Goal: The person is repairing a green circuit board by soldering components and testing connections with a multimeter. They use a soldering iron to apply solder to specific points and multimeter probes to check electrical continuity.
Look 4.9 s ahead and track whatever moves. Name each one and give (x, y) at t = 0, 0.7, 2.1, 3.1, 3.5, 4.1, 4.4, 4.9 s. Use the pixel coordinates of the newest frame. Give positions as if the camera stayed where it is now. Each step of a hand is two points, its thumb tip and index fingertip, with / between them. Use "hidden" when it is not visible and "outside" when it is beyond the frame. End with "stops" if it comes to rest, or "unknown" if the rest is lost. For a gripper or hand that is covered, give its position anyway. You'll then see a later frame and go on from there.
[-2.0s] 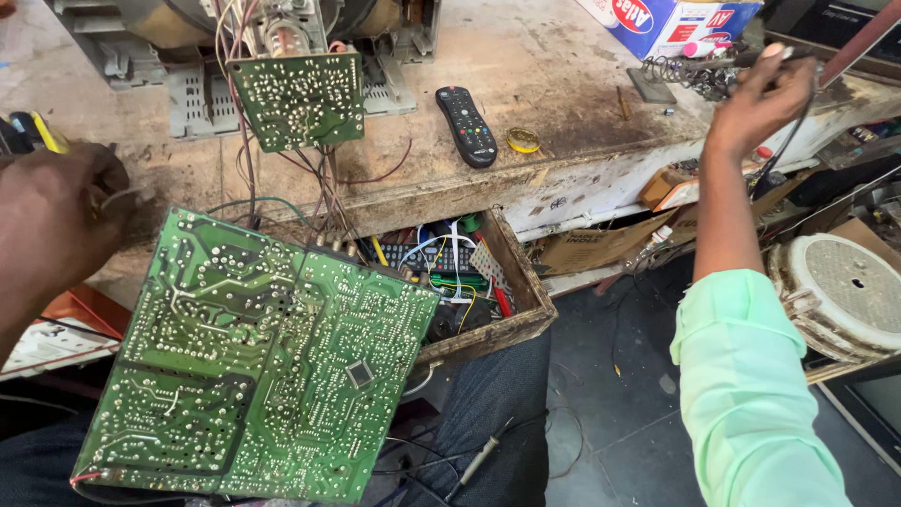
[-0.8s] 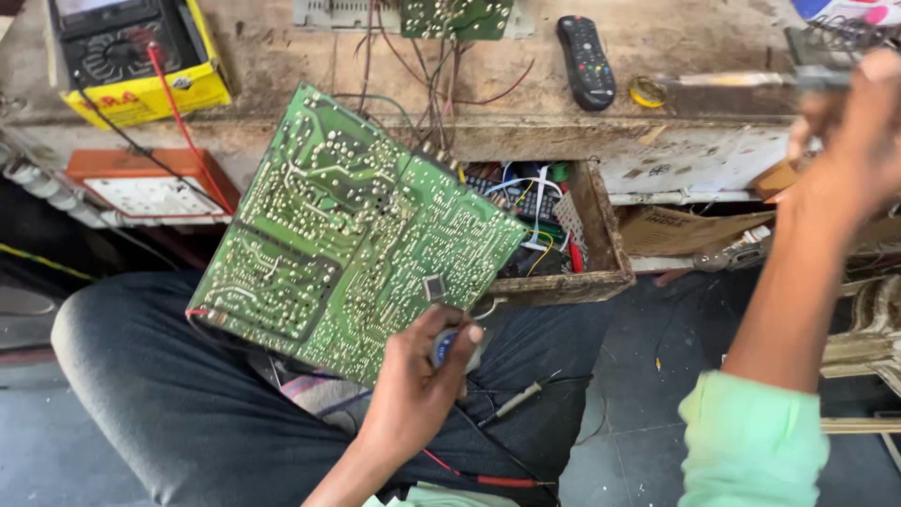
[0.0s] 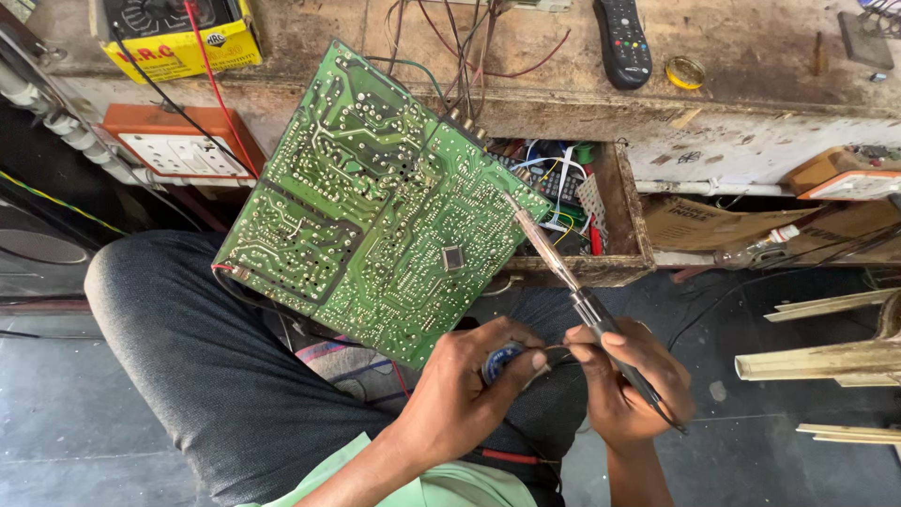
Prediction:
soldering iron with black handle: (588, 307) (628, 315) (616, 311) (588, 290) (585, 265) (568, 273) (571, 279) (590, 284)
small blue solder wire spool: (501, 365) (467, 294) stops
left hand: (540, 364)/(537, 352) (483, 275)/(479, 273) stops
right hand: (580, 347)/(608, 332) (649, 351)/(667, 312) (646, 331)/(648, 309) (596, 296)/(619, 276) (593, 267)/(617, 253) (563, 280)/(595, 260) (571, 282)/(602, 273) (599, 286)/(624, 278)

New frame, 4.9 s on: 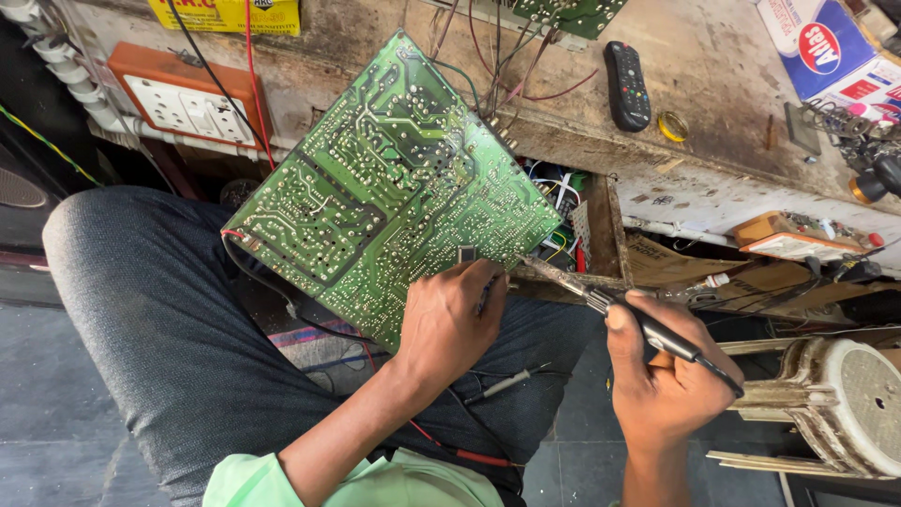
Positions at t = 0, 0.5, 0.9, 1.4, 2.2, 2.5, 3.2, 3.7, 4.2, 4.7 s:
soldering iron with black handle: (608, 303) (611, 303) (601, 289) (600, 296) (612, 311) (636, 328) (635, 316) (626, 316) (617, 316) (629, 309)
small blue solder wire spool: (484, 296) (483, 299) (485, 295) (484, 297) (485, 302) (470, 291) (209, 196) (229, 191) stops
large green circuit board: (390, 196) (390, 196) (390, 196) (390, 196) (390, 196) (390, 196) (408, 206) (407, 202) stops
left hand: (502, 278)/(494, 281) (503, 280)/(497, 279) (504, 278)/(498, 274) (503, 277)/(494, 278) (506, 283)/(504, 280) (490, 273)/(492, 266) (230, 160)/(220, 166) (250, 161)/(242, 163) (250, 165)/(244, 170) (250, 168)/(244, 173)
right hand: (618, 306)/(639, 301) (626, 313)/(643, 299) (594, 297)/(624, 274) (595, 299)/(625, 288) (622, 317)/(641, 307) (665, 338)/(663, 328) (679, 312)/(657, 323) (669, 321)/(664, 324) (641, 319)/(654, 318) (640, 307)/(657, 301)

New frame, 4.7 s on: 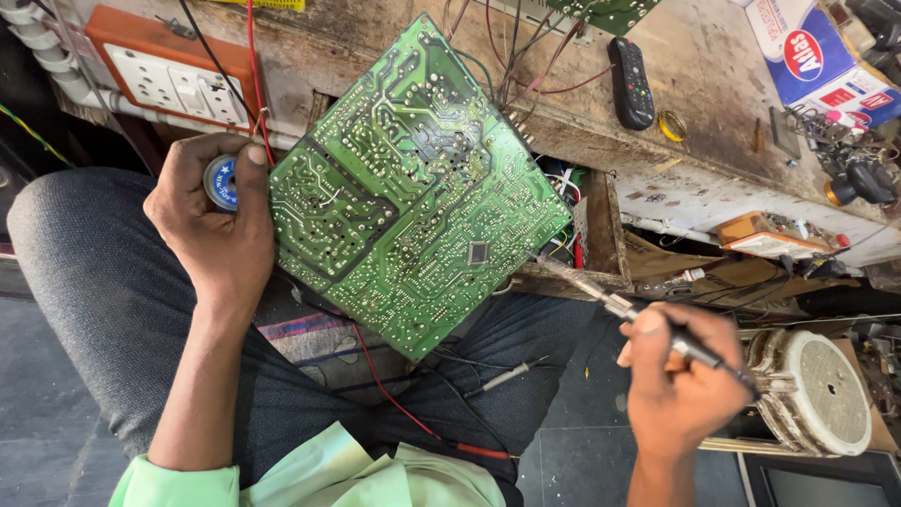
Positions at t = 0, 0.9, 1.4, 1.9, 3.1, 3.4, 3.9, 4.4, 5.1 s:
soldering iron with black handle: (636, 315) (632, 305) (632, 314) (628, 316) (683, 300) (677, 335) (634, 335) (636, 331) (633, 326)
small blue solder wire spool: (225, 183) (221, 184) (221, 184) (222, 186) hidden hidden (500, 291) stops
left hand: (249, 152)/(241, 158) (244, 150)/(237, 160) (246, 153)/(239, 161) (249, 153)/(242, 162) (420, 246)/(418, 249) (518, 274)/(518, 272) stops
right hand: (649, 315)/(663, 309) (677, 308)/(658, 321) (672, 320)/(668, 323) (646, 325)/(659, 314) (738, 300)/(715, 306) (722, 344)/(708, 341) (658, 343)/(658, 333) (661, 338)/(661, 328) (661, 332)/(663, 325)

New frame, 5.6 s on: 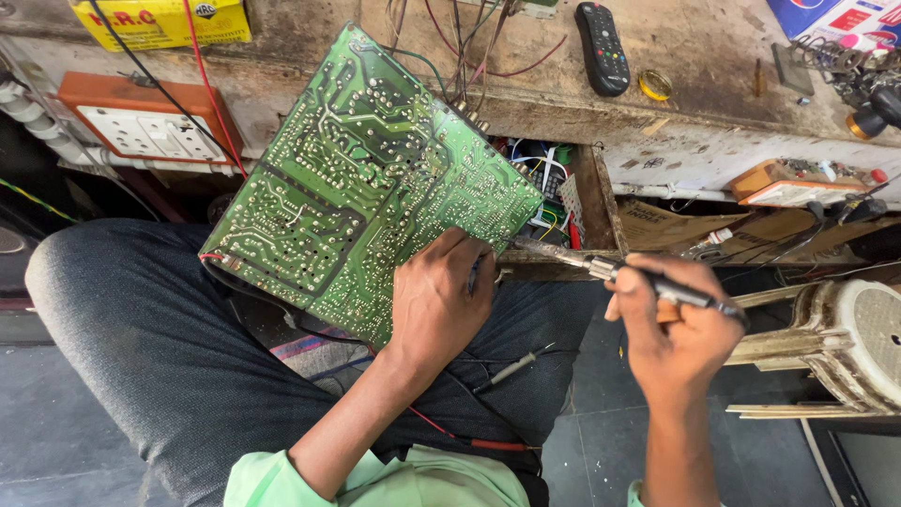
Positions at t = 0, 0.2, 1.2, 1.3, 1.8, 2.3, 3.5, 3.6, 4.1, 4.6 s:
soldering iron with black handle: (612, 270) (620, 252) (610, 273) (608, 280) (619, 282) (598, 264) (667, 278) (643, 293) (621, 299) (611, 296)
small blue solder wire spool: (473, 276) (472, 277) (472, 278) (472, 277) (470, 277) (472, 278) (317, 222) (236, 196) (212, 178) hidden
left hand: (488, 257)/(485, 255) (487, 256)/(485, 255) (487, 257)/(484, 255) (488, 258)/(484, 256) (489, 259)/(486, 255) (490, 260)/(488, 256) (344, 202)/(339, 191) (259, 157)/(252, 165) (232, 154)/(229, 154) (239, 166)/(246, 170)
right hand: (626, 274)/(637, 260) (635, 252)/(641, 239) (623, 279)/(636, 262) (621, 286)/(635, 271) (641, 287)/(650, 277) (572, 264)/(608, 246) (698, 290)/(700, 280) (675, 291)/(678, 284) (654, 291)/(648, 304) (648, 286)/(641, 303)

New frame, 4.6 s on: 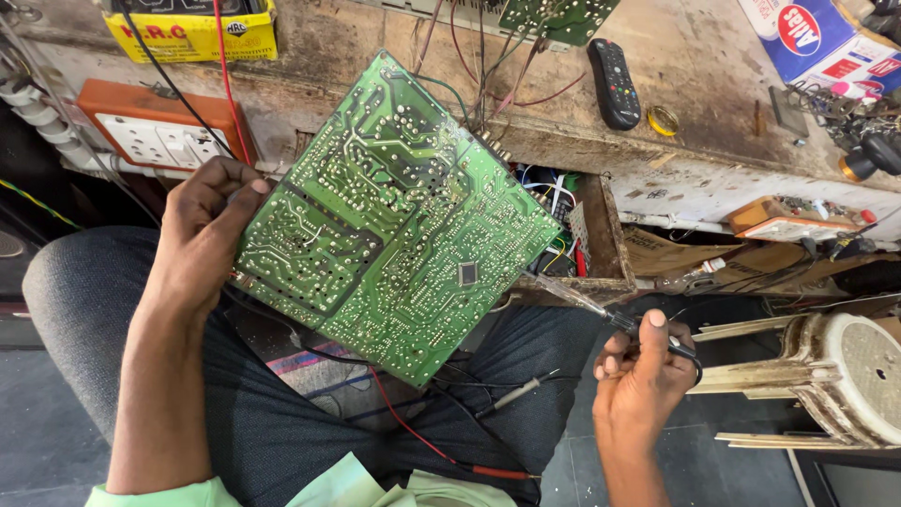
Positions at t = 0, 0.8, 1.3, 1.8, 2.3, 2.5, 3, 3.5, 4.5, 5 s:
soldering iron with black handle: (621, 323) (592, 337) (611, 339) (571, 374) (567, 372) (565, 369) (573, 368) (605, 345) (622, 337) (592, 334)
large green circuit board: (391, 224) (390, 230) (387, 238) (396, 230) (397, 225) (395, 227) (396, 227) (396, 231) (401, 228) (354, 233)
left hand: (260, 187)/(266, 190) (260, 185)/(265, 188) (263, 197)/(268, 199) (272, 157)/(258, 153) (290, 137)/(282, 137) (291, 137)/(284, 139) (288, 140)/(281, 141) (289, 134)/(286, 139) (296, 136)/(289, 139) (253, 135)/(257, 137)
right hand: (658, 314)/(650, 331) (628, 339)/(613, 353) (641, 357)/(634, 342) (568, 397)/(583, 383) (561, 398)/(574, 381) (562, 397)/(573, 379) (574, 394)/(586, 373) (609, 367)/(615, 352) (655, 339)/(634, 333) (631, 341)/(606, 338)

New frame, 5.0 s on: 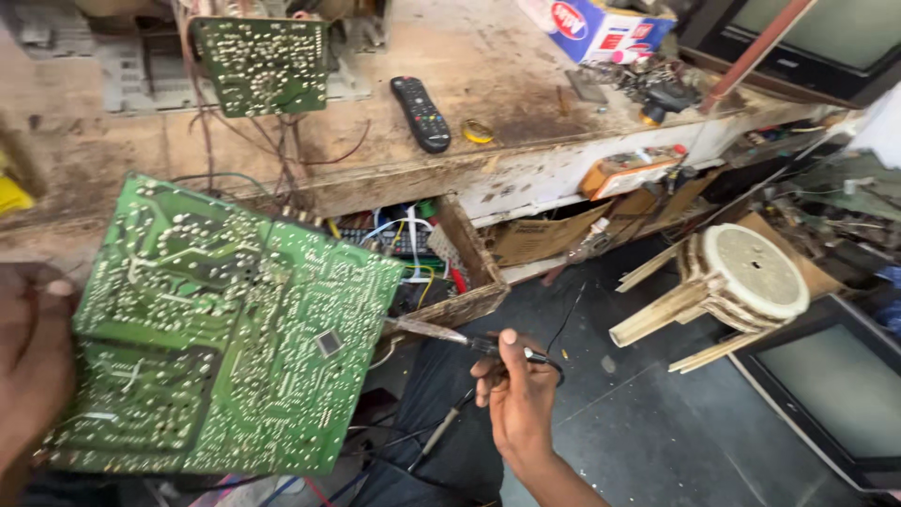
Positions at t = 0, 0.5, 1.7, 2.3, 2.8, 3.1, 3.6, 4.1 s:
soldering iron with black handle: (480, 344) (446, 368) (494, 344) (516, 326) (500, 338) (496, 342) (495, 361) (494, 368)
large green circuit board: (222, 332) (253, 318) (258, 323) (263, 319) stops
left hand: (60, 284)/(69, 283) (79, 281)/(83, 286) (98, 282)/(104, 290) (93, 282)/(102, 290) (97, 280)/(107, 285) (98, 282)/(109, 287) (93, 282)/(108, 283) (100, 282)/(109, 289)
right hand: (513, 338)/(496, 342) (480, 357)/(459, 362) (526, 336)/(514, 356) (548, 318)/(530, 342) (528, 328)/(519, 343) (525, 333)/(517, 350) (528, 358)/(509, 360) (507, 375)/(517, 354)

